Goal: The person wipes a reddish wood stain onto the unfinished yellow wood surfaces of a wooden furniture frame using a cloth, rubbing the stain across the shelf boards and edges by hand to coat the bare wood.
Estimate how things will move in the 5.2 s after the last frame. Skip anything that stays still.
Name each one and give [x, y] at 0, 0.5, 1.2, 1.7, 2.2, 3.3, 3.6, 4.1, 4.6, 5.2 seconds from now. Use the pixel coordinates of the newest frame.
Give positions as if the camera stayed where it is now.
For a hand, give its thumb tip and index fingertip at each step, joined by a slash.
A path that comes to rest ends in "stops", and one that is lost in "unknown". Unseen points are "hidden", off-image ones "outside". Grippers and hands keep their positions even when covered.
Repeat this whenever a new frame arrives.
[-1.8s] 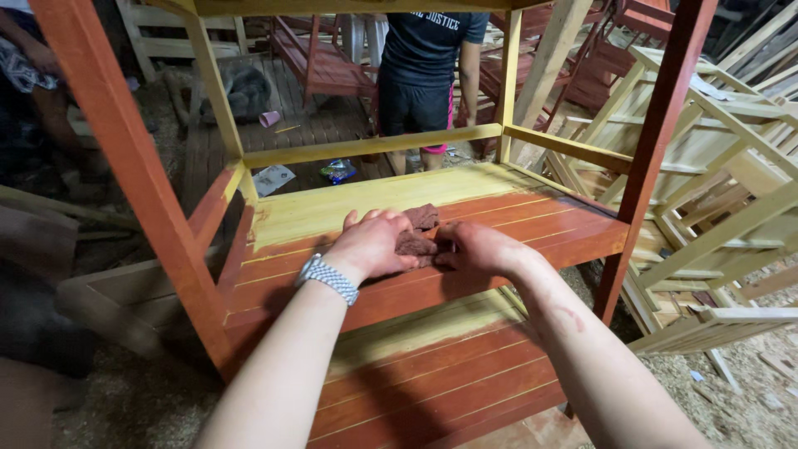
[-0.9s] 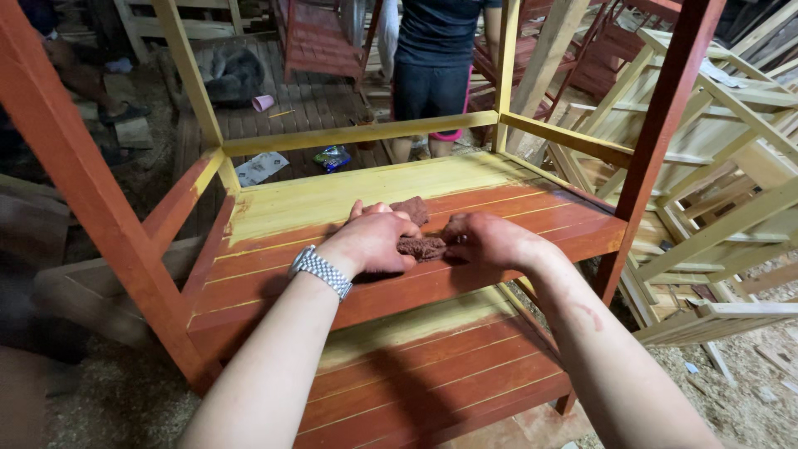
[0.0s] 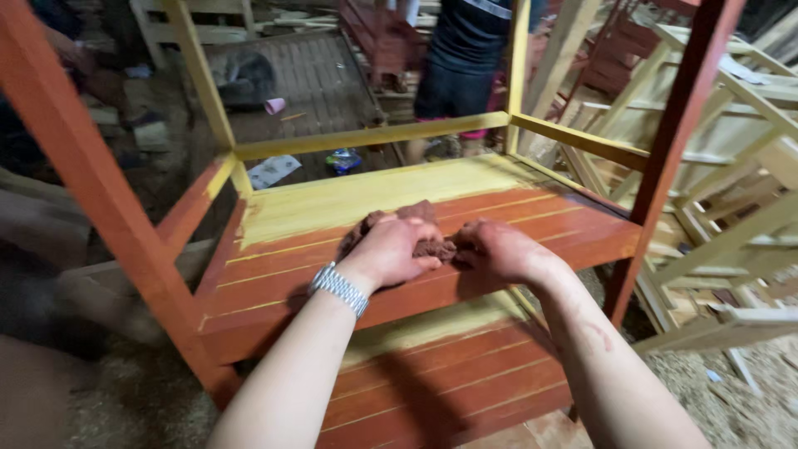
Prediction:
reddish-brown stain-soaked cloth: [418, 233] [421, 230] [411, 224] [416, 224] [415, 225] [378, 234] [357, 233] [357, 224] [353, 216] [330, 221]
left hand: [436, 267]/[437, 245] [438, 264]/[435, 245] [437, 264]/[430, 247] [447, 263]/[440, 243] [421, 268]/[416, 254] [370, 274]/[365, 258] [345, 274]/[342, 260] [349, 260]/[347, 244] [356, 249]/[349, 234] [327, 261]/[323, 244]
right hand: [462, 267]/[457, 251] [453, 267]/[438, 251] [459, 259]/[454, 246] [466, 258]/[459, 244] [444, 262]/[440, 251] [391, 267]/[392, 262] [368, 269]/[368, 263] [375, 256]/[374, 251] [373, 251]/[371, 246] [345, 253]/[348, 247]

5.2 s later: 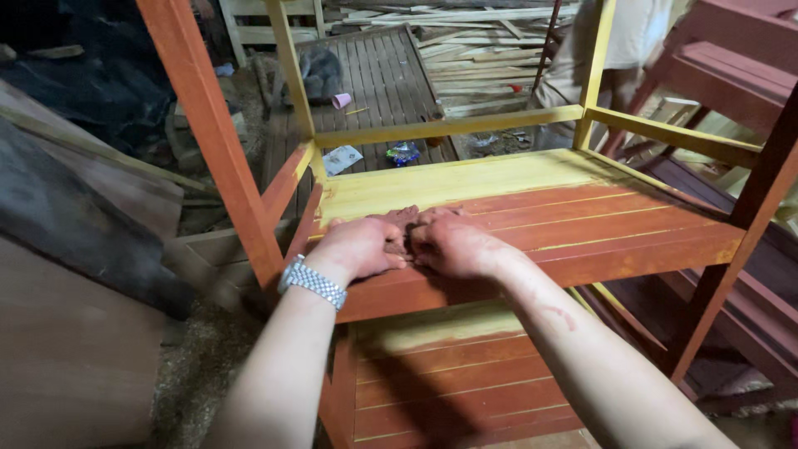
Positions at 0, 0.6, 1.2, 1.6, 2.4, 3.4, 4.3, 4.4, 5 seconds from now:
reddish-brown stain-soaked cloth: [404, 227] [375, 241] [359, 249] [402, 226] [398, 248] [406, 252] [389, 235] [387, 234] [397, 237]
left hand: [400, 269]/[395, 249] [366, 270]/[365, 250] [369, 196]/[364, 175] [311, 254]/[328, 240] [356, 252]/[362, 242] [376, 239]/[375, 233] [351, 222]/[354, 211] [357, 220]/[361, 209] [359, 240]/[363, 220]
right hand: [418, 261]/[421, 256] [384, 253]/[387, 236] [371, 226]/[373, 211] [323, 278]/[330, 239] [372, 272]/[388, 255] [395, 279]/[406, 253] [348, 251]/[352, 236] [393, 251]/[387, 229] [352, 251]/[360, 241]

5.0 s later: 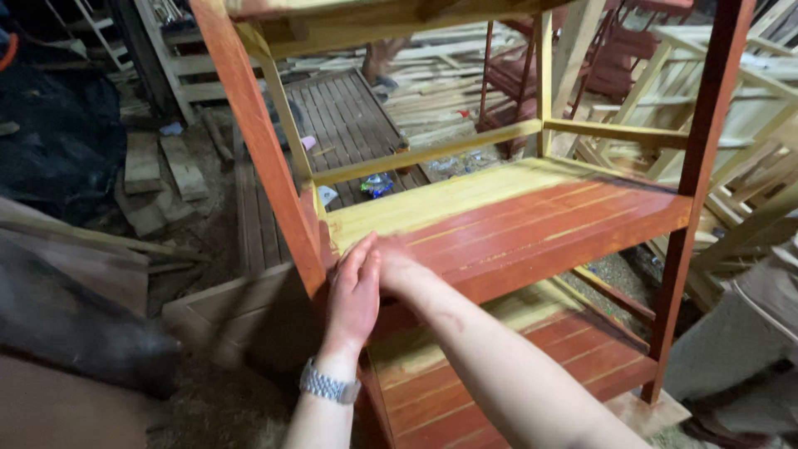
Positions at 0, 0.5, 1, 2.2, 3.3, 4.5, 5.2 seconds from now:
reddish-brown stain-soaked cloth: [397, 250] [404, 251] [421, 225] [332, 249] [357, 244] [398, 237] [392, 250]
left hand: [375, 252]/[373, 234] [282, 291]/[276, 274] [268, 270]/[277, 253] [323, 281]/[325, 260] [330, 285]/[323, 274] [335, 285]/[324, 267] [337, 305]/[334, 284]
right hand: [358, 271]/[362, 261] [399, 260]/[409, 231] [420, 243]/[422, 230] [326, 264]/[328, 245] [345, 260]/[350, 238] [406, 246]/[403, 227] [372, 252]/[382, 219]

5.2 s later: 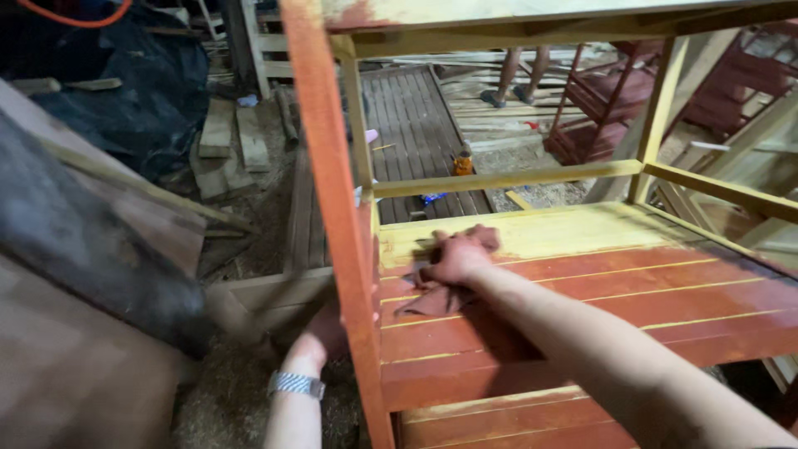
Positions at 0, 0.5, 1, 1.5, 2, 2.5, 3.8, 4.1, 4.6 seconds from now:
reddish-brown stain-soaked cloth: [441, 274] [412, 296] [355, 275] [361, 251] [366, 316] [364, 253] hidden hidden hidden
left hand: [372, 321]/[373, 297] [337, 297]/[345, 292] [351, 291]/[367, 280] [353, 302]/[369, 286] [371, 328]/[388, 306] [344, 342]/[368, 310] unknown
right hand: [420, 273]/[436, 237] [410, 290]/[393, 270] [357, 248]/[368, 237] [360, 202]/[369, 186] [375, 264]/[369, 276] [364, 209]/[345, 227] unknown

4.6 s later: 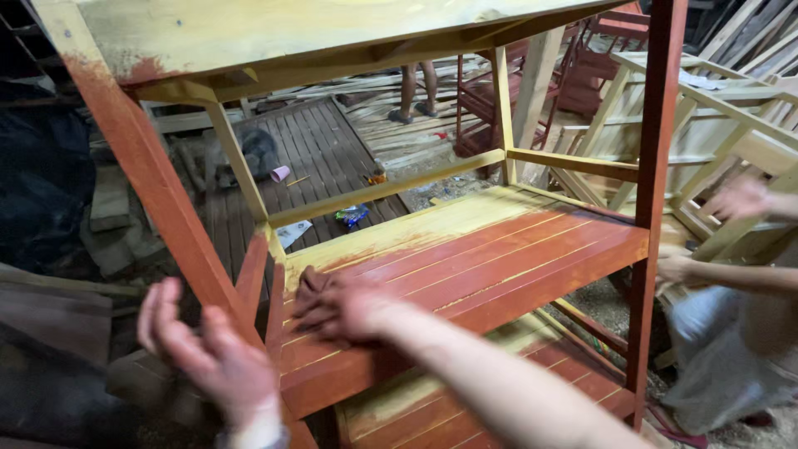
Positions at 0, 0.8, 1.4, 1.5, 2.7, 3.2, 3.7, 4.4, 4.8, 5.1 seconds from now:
reddish-brown stain-soaked cloth: [317, 294] [395, 241] [465, 212] [458, 210] [412, 228] [384, 239] [478, 207] [483, 210] [448, 230] [503, 211]
left hand: [207, 307]/[173, 288] [370, 257]/[358, 259] [382, 270]/[369, 262] [381, 271]/[368, 265] [382, 275]/[358, 268] [383, 275]/[370, 260] stops
right hand: [325, 339]/[312, 309] [387, 269]/[387, 250] [472, 220]/[474, 212] [464, 215]/[465, 208] [411, 237]/[408, 230] [389, 250]/[388, 238] [474, 217]/[472, 204] [478, 221]/[475, 213] [456, 236]/[457, 230] [498, 223]/[498, 208]

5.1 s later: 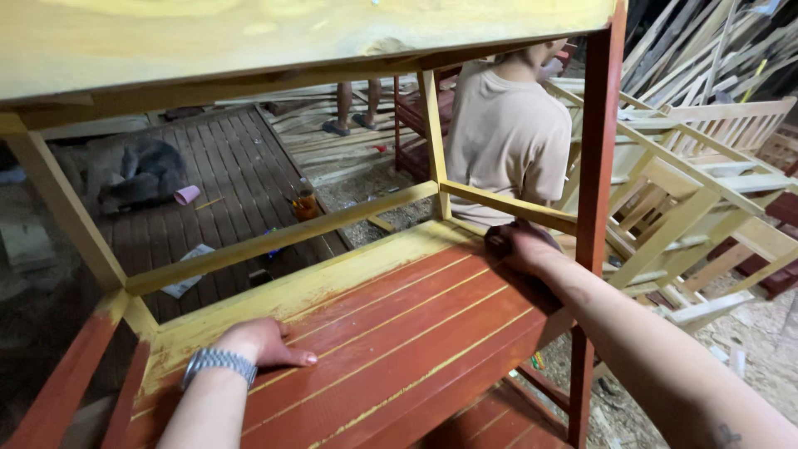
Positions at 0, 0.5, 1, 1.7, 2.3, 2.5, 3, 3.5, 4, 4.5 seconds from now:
reddish-brown stain-soaked cloth: [504, 241] [506, 245] [465, 230] [509, 246] [411, 287] [461, 256] [375, 284] [462, 242] [410, 276] [341, 291]
left hand: [313, 363]/[288, 332] [314, 371]/[304, 330] [326, 373]/[310, 324] [335, 362]/[319, 319] [335, 365]/[321, 321] [336, 365]/[324, 325] [336, 365]/[318, 329] [338, 363]/[322, 318] [318, 337]/[292, 299] [250, 318]/[224, 288]
right hand: [498, 258]/[495, 235] [508, 263]/[502, 244] [461, 238]/[466, 233] [516, 270]/[504, 246] [419, 307]/[412, 295] [457, 266]/[448, 252] [376, 308]/[376, 294] [457, 260]/[453, 241] [422, 293]/[412, 283] [349, 309]/[337, 295]

